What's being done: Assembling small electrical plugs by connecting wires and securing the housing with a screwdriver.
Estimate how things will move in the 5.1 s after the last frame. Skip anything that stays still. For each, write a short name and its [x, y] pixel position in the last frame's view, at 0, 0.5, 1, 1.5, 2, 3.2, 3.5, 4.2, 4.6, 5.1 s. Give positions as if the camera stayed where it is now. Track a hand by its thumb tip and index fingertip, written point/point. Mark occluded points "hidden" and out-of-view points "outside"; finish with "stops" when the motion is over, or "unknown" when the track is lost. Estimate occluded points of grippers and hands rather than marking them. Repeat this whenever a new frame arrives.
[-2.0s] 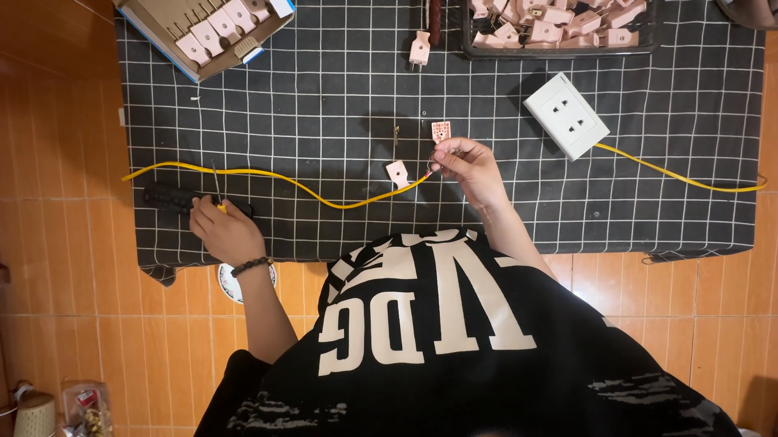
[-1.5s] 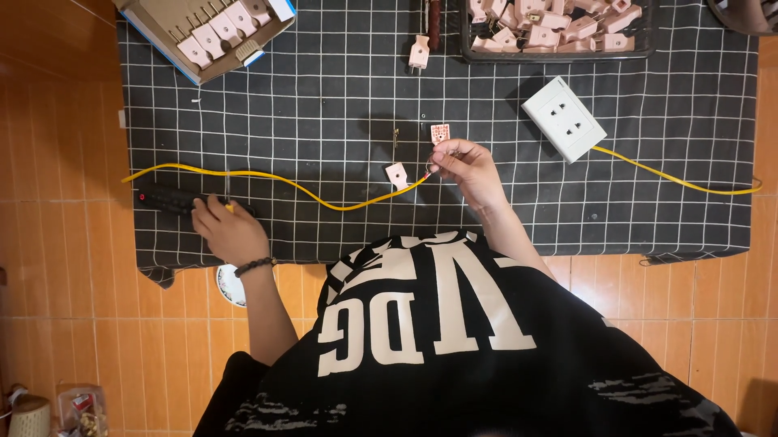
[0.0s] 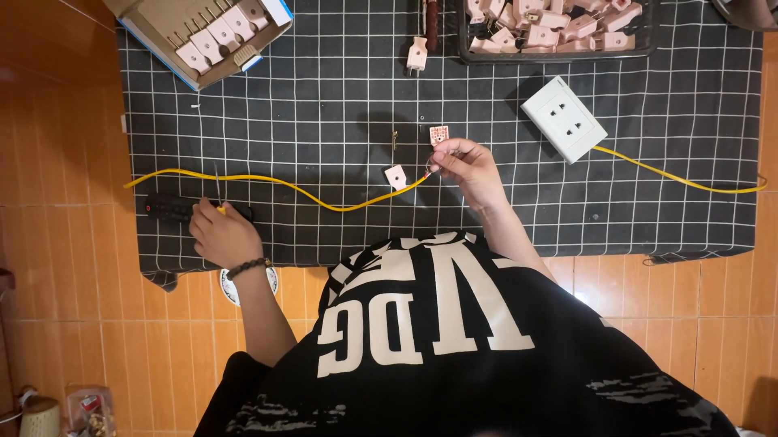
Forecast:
yellow and blue screwdriver: [221, 205] [217, 206] [221, 205] [220, 206] [222, 206] [217, 199] [355, 174] [396, 171] [395, 174] [388, 170]
yellow electrical cable: [287, 183] [287, 183] [286, 184] [286, 183] [285, 185] [285, 184] [284, 186] [279, 189] [277, 194] [274, 196]
pink plug housing half, hollow side up: [439, 135] [439, 135] [439, 135] [439, 135] [439, 135] [439, 135] [439, 135] [439, 135] [438, 137] [455, 134]
left hand: [224, 204]/[202, 200] [221, 203]/[200, 199] [224, 204]/[204, 201] [225, 204]/[204, 201] [225, 205]/[206, 202] [225, 197]/[211, 191] [370, 171]/[375, 163] [408, 175]/[406, 167] [405, 179]/[404, 172] [397, 175]/[395, 168]
right hand: [435, 154]/[436, 148] [435, 154]/[437, 149] [435, 154]/[437, 149] [436, 155]/[437, 148] [434, 156]/[435, 150] [435, 156]/[436, 149] [422, 165]/[424, 157] [430, 147]/[432, 140] [423, 163]/[425, 150] [446, 151]/[446, 144]

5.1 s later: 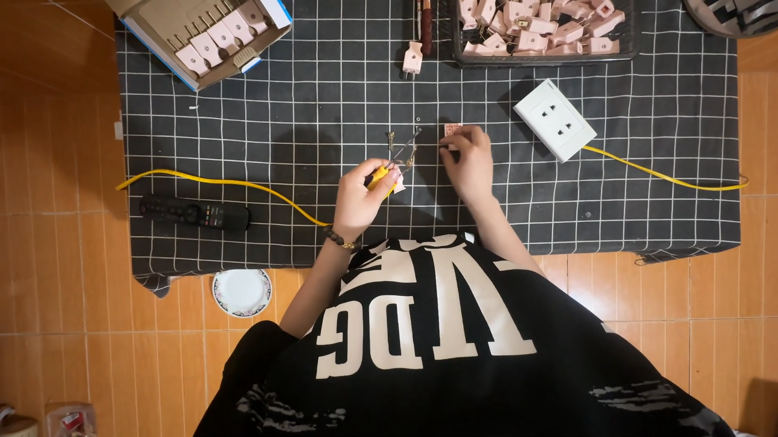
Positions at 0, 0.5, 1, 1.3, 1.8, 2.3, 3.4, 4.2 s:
yellow and blue screwdriver: [387, 168] [383, 166] [375, 159] [371, 160] [384, 143] [393, 143] [378, 130] [337, 145]
brass plug pin: [390, 142] [390, 142] [390, 142] [388, 136] [406, 142] [411, 144] [412, 139] [417, 145]
left hand: [396, 173]/[393, 166] [393, 171]/[390, 164] [387, 163]/[383, 156] [383, 164]/[381, 157] [397, 146]/[394, 139] [406, 152]/[402, 137] [378, 140]/[381, 127] [404, 152]/[410, 149]
right hand: [442, 152]/[443, 144] [416, 138]/[424, 125] [384, 143]/[393, 130] [388, 144]/[389, 138] [419, 139]/[415, 130] [418, 144]/[414, 138] [425, 132]/[415, 128] [433, 132]/[422, 129]

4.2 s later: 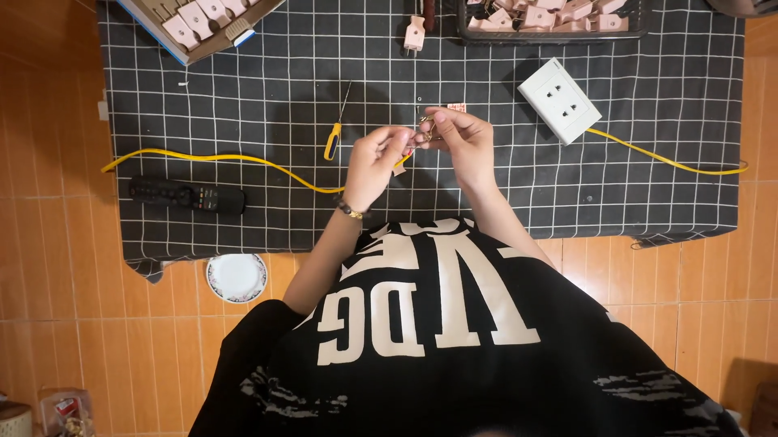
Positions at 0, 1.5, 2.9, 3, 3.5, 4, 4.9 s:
left hand: [408, 133]/[413, 130] [419, 131]/[425, 123] [418, 135]/[424, 128] [418, 135]/[424, 128] [414, 134]/[420, 128] [421, 133]/[422, 124] [430, 135]/[426, 117]

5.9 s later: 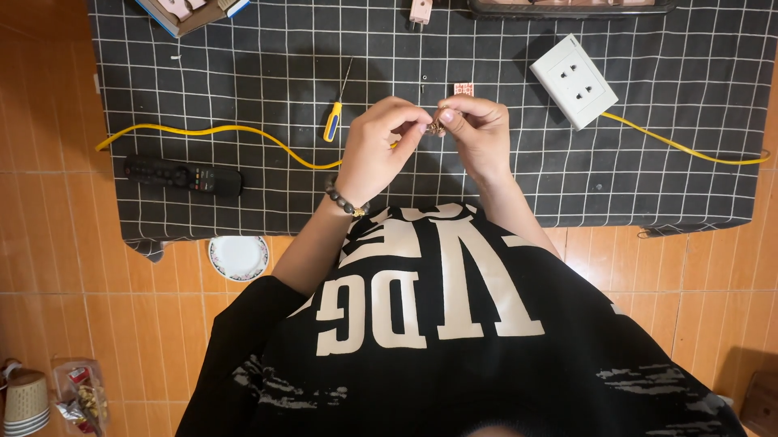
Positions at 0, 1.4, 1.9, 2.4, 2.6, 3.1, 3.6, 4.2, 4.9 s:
yellow and blue screwdriver: [337, 107] [337, 107] [337, 107] [337, 107] [337, 107] [337, 107] [336, 107] [353, 119] [358, 117]
yellow electrical cable: [271, 137] [267, 139] [267, 135] [268, 135] [269, 137] [268, 145] [271, 141] [254, 133] [257, 133]
brass plug pin: [438, 121] [427, 111] [431, 111] [431, 120] [432, 123] [436, 117] [441, 108] stops
left hand: [424, 127]/[431, 119] [426, 124]/[421, 109] [417, 114]/[423, 105] [422, 113]/[427, 107] [422, 116]/[426, 109] [422, 131]/[428, 125] [340, 130]/[331, 100] [349, 122]/[343, 110] [354, 125]/[358, 114]
right hand: [437, 112]/[439, 101] [428, 108]/[426, 96] [435, 110]/[435, 104] [433, 120]/[436, 113] [433, 123]/[437, 117] [434, 113]/[434, 109] [443, 102]/[441, 98] stops

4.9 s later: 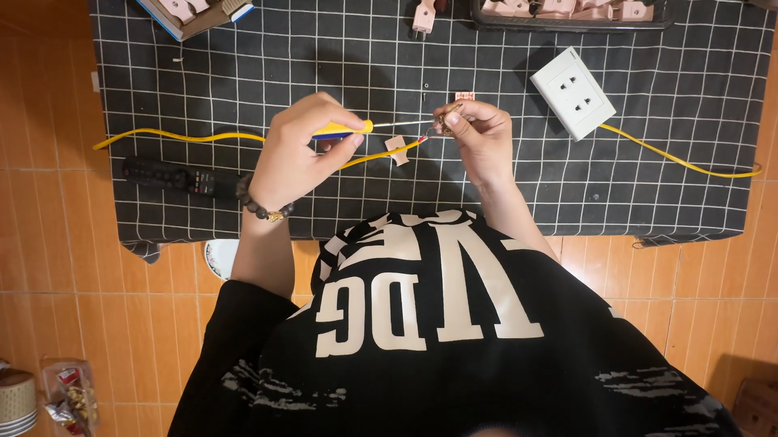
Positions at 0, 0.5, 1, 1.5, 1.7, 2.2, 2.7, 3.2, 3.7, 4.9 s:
yellow and blue screwdriver: [363, 126] [363, 128] [366, 127] [366, 134] [369, 136] [368, 122] [371, 105] [371, 122] [368, 118] [325, 145]
brass plug pin: [445, 115] [445, 116] [446, 115] [446, 116] [441, 120] [440, 119] [436, 117] [433, 124] [433, 122] [407, 57]
left hand: [359, 134]/[364, 123] [353, 115]/[355, 117] [353, 109]/[354, 113] [361, 111]/[357, 113] [369, 129]/[370, 125] [367, 117]/[372, 101] [363, 100]/[365, 90] [367, 128]/[374, 110] [353, 120]/[362, 110] [376, 119]/[380, 115]
right hand: [447, 115]/[449, 109] [445, 118]/[447, 112] [448, 116]/[449, 110] [447, 116]/[449, 111] [440, 116]/[443, 117] [441, 117]/[443, 121] [435, 116]/[437, 114] [431, 123]/[431, 121] [432, 120]/[432, 120] [405, 142]/[413, 119]

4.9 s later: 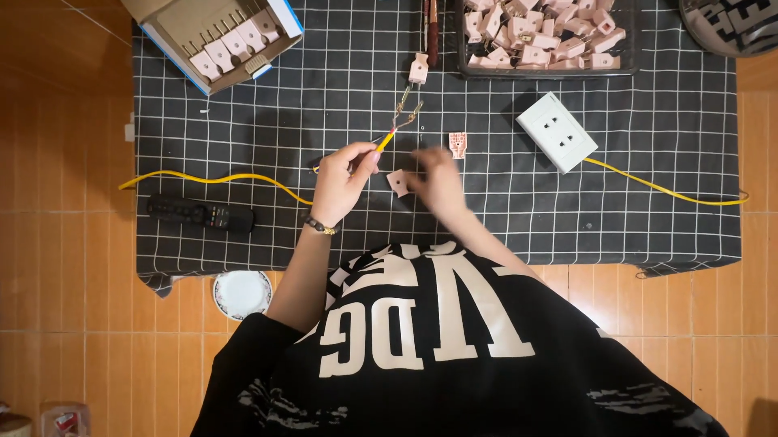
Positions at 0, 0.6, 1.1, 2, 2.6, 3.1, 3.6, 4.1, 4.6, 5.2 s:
yellow electrical cable: [277, 185] [294, 191] [296, 197] [289, 200] [295, 200] [299, 203] [328, 216] [314, 211] [314, 215] [313, 219]
pink plug housing half, hollow side up: [457, 143] [450, 133] [439, 137] [427, 157] [427, 149] [429, 148] [428, 164] [422, 172] stops
brass plug pin: [404, 101] [439, 110] [434, 127] [427, 132] [422, 135] [424, 132] hidden hidden hidden hidden
left hand: [377, 154]/[381, 151] [415, 169]/[417, 155] [417, 162]/[418, 154] [420, 146]/[423, 143] [415, 161]/[406, 166] [421, 192]/[422, 195] [413, 146]/[419, 146] [408, 153]/[407, 156] [397, 145]/[418, 163] [398, 154]/[407, 166]
right hand: [406, 176]/[412, 155] [444, 136]/[438, 128] [442, 140]/[431, 123] [419, 156]/[409, 150] [428, 141]/[419, 141] [435, 139]/[420, 136] [434, 152]/[415, 152] [426, 159]/[410, 163] [424, 163]/[410, 166] [420, 168]/[408, 169]

